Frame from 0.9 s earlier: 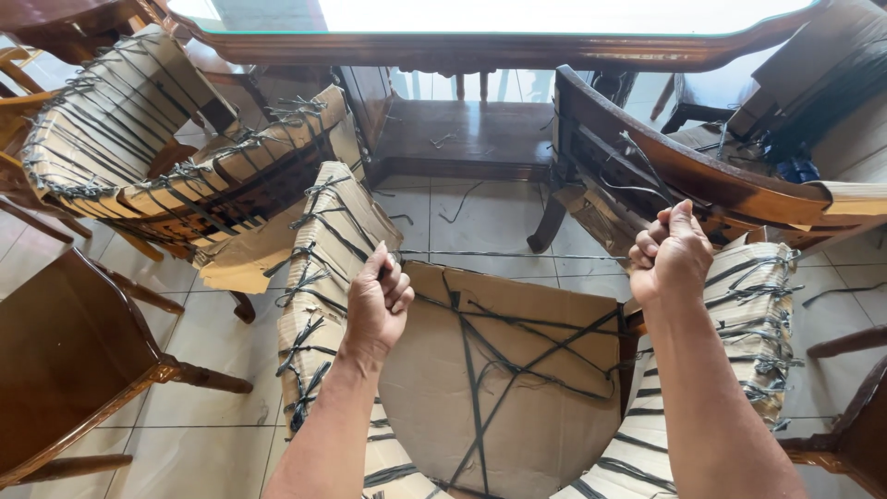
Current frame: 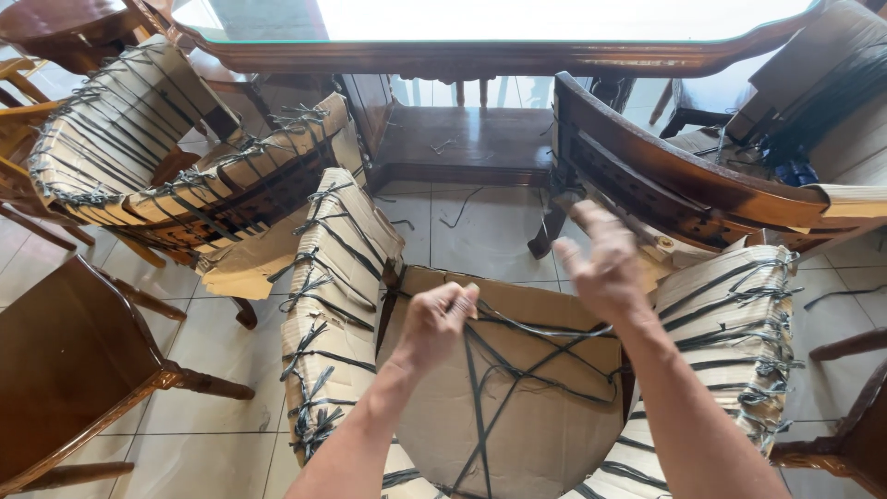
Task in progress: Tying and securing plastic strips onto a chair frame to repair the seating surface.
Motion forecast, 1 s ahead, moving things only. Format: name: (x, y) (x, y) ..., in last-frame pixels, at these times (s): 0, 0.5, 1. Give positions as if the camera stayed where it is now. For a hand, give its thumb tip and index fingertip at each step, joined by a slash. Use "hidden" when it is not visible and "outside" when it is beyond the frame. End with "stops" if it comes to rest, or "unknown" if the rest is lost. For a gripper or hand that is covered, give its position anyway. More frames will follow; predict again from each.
thin dark plastic strip: (502, 316) (483, 290) (485, 277)
left hand: (476, 291)/(475, 318) (464, 288)/(471, 314) (455, 282)/(459, 298)
right hand: (560, 238)/(573, 206) (494, 294)/(496, 305) (512, 268)/(511, 278)

